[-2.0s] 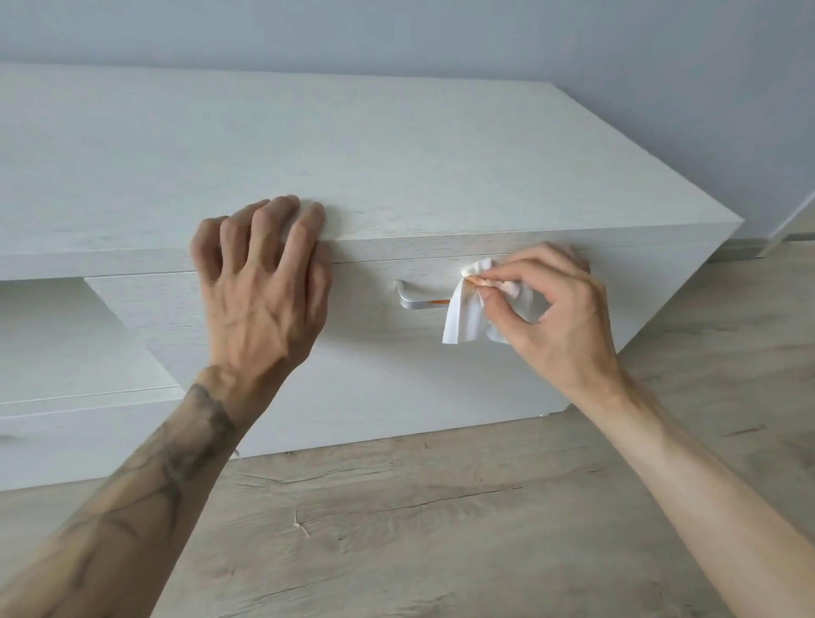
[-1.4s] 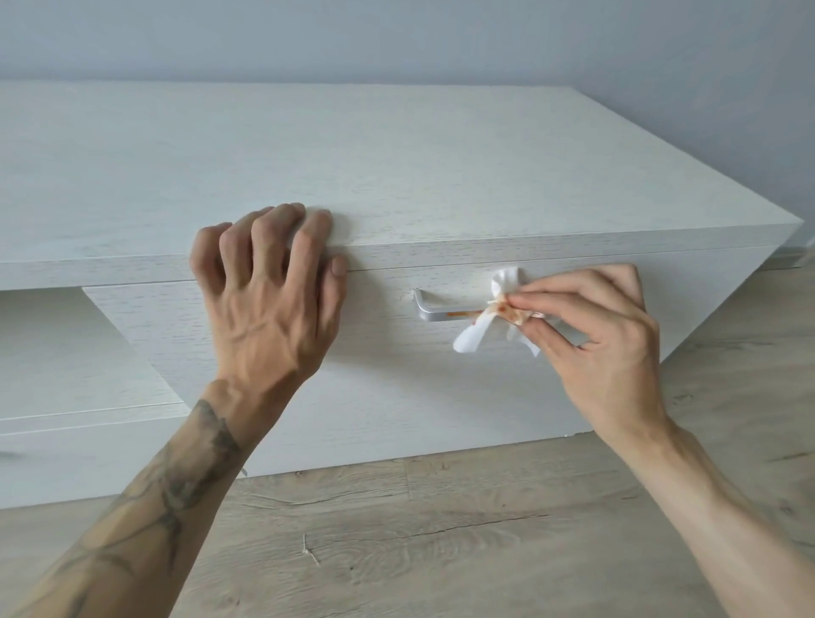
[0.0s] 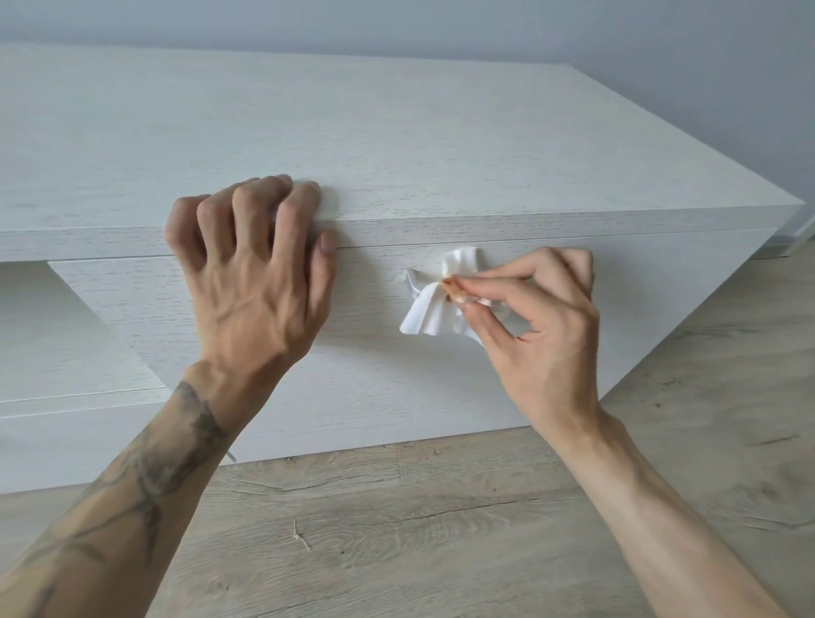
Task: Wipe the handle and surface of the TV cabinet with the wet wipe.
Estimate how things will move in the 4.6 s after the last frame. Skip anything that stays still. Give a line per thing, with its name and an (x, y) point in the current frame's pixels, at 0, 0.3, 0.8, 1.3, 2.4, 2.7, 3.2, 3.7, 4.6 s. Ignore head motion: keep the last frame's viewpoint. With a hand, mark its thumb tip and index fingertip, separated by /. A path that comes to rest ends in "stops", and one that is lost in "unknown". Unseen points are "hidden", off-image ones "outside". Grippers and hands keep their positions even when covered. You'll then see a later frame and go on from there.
white wet wipe: (446, 297) (413, 297) (402, 284) (418, 299) (419, 292) (418, 290) (454, 285) (469, 285) (508, 296)
right hand: (467, 290)/(466, 279) (434, 293)/(435, 286) (408, 278)/(414, 282) (434, 283)/(443, 298) (408, 264)/(415, 281) (408, 265)/(419, 285) (470, 282)/(476, 289) (492, 285)/(496, 285) (543, 294)/(538, 276)

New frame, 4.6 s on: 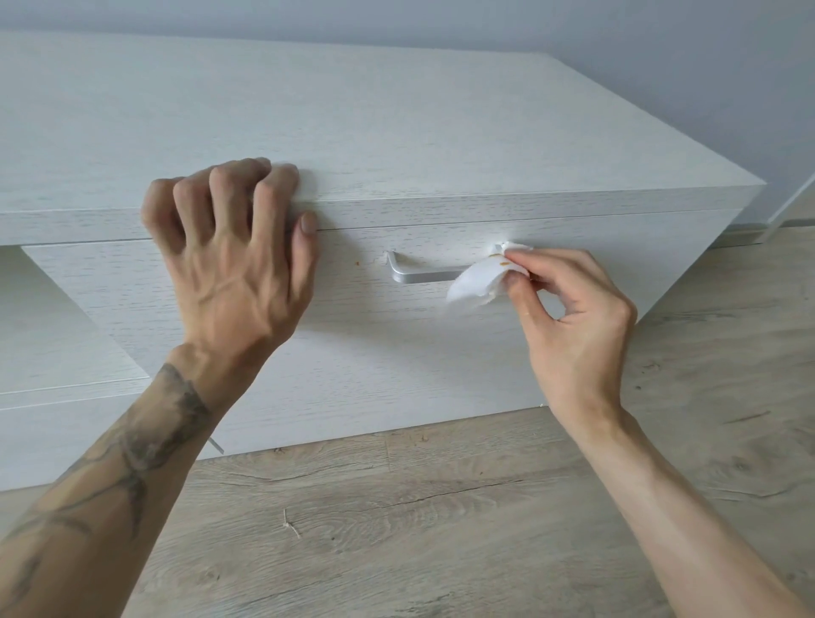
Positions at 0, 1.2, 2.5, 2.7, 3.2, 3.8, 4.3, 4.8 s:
white wet wipe: (486, 276) (493, 291) (371, 291) (381, 302) (481, 299) (486, 299) (358, 327) (83, 413)
left hand: (289, 206)/(267, 173) (288, 208)/(266, 173) (289, 207)/(268, 175) (287, 208)/(268, 174) (289, 207)/(268, 173) (290, 207)/(271, 175) (263, 241)/(248, 176) outside
right hand: (520, 274)/(514, 256) (515, 273)/(518, 243) (390, 258)/(390, 268) (406, 266)/(407, 272) (505, 266)/(503, 256) (507, 277)/(508, 255) (361, 301)/(355, 289) (114, 373)/(87, 364)

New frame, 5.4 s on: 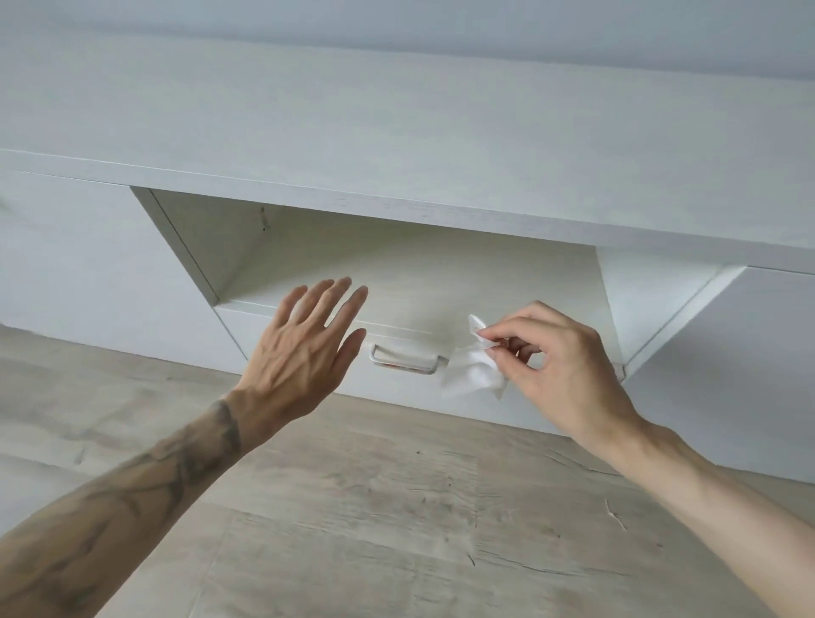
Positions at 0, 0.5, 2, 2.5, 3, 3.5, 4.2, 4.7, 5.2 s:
white wet wipe: (475, 364) (411, 381) (393, 367) (365, 365) (370, 367) (365, 357) stops
left hand: (358, 325)/(355, 288) (338, 321)/(340, 293) (347, 328)/(343, 293) stops
right hand: (493, 352)/(484, 338) (431, 371)/(421, 362) (409, 366)/(409, 360) (378, 360)/(383, 357) (384, 364)/(382, 357) (370, 350)/(378, 356) (371, 343)/(374, 355) (372, 355)/(378, 358) (379, 350)/(378, 350)

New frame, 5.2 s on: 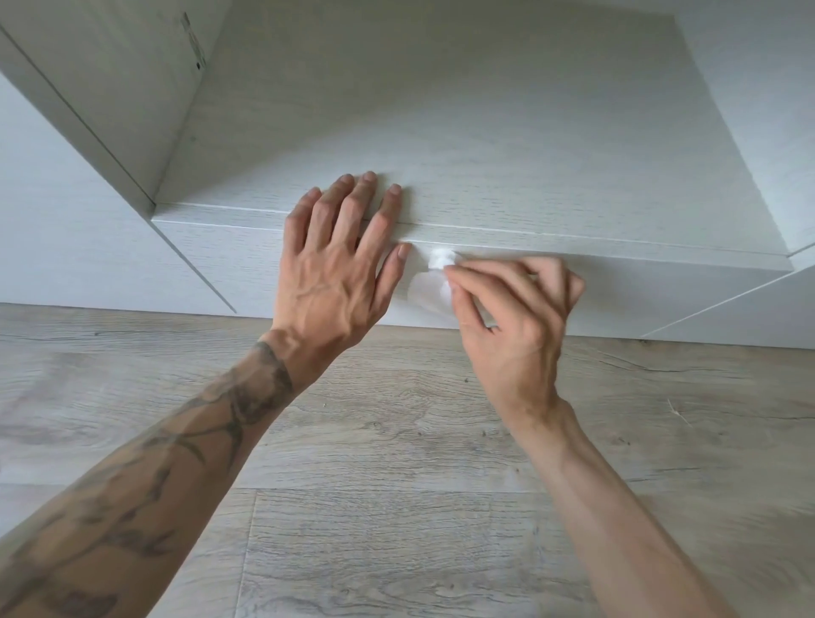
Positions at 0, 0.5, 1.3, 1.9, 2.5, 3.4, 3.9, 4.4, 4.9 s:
white wet wipe: (434, 280) (504, 288) (517, 284) (513, 308) (534, 300) (526, 286) (478, 284) (459, 285) (544, 274)
right hand: (462, 267)/(457, 267) (528, 287)/(531, 277) (537, 280)/(541, 271) (538, 316)/(533, 298) (557, 306)/(557, 288) (539, 289)/(543, 275) (480, 286)/(482, 277) (470, 281)/(467, 266) (574, 285)/(570, 270)

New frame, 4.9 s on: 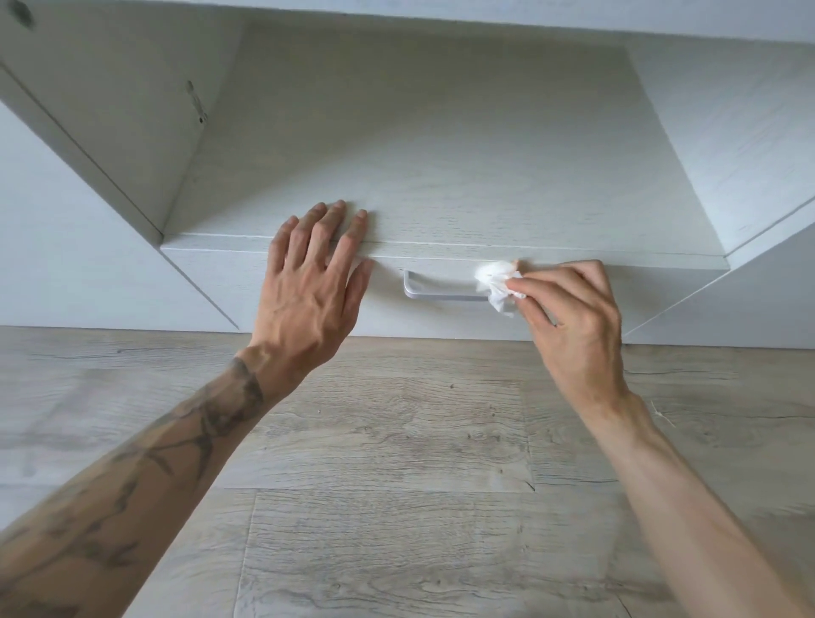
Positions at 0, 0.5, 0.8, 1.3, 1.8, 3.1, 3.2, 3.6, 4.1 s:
white wet wipe: (499, 283) (383, 228) (62, 133) outside outside outside outside outside outside
left hand: (361, 258)/(349, 208) (191, 242)/(183, 168) outside outside outside outside outside outside outside
right hand: (527, 291)/(521, 278) (409, 238)/(407, 218) (117, 132)/(89, 104) outside outside outside outside outside outside

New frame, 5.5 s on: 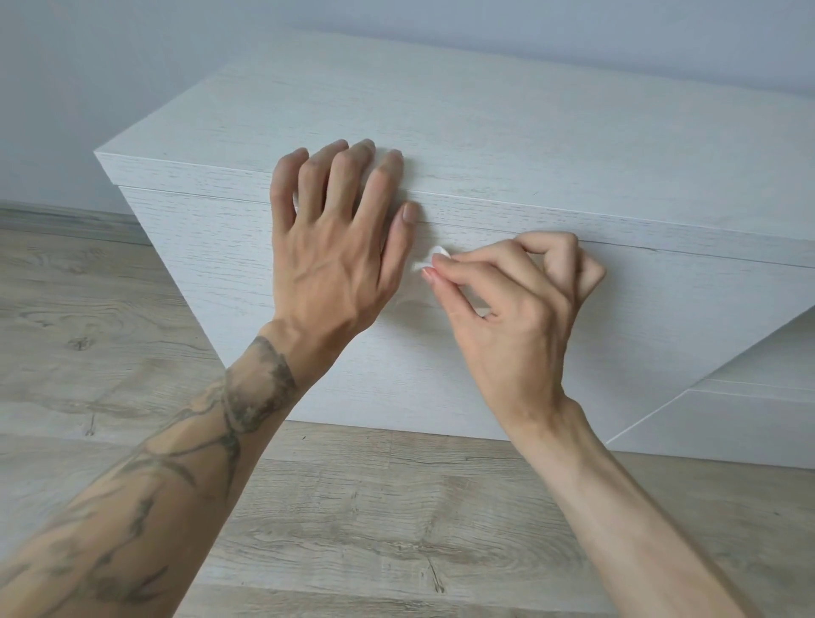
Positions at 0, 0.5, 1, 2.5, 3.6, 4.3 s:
white wet wipe: (438, 262) (453, 276) (453, 276) (540, 291) stops
right hand: (440, 251)/(442, 263) (444, 249)/(451, 274) (443, 247)/(449, 273) (571, 278)/(570, 261) (564, 299)/(564, 279) (558, 293)/(565, 267)

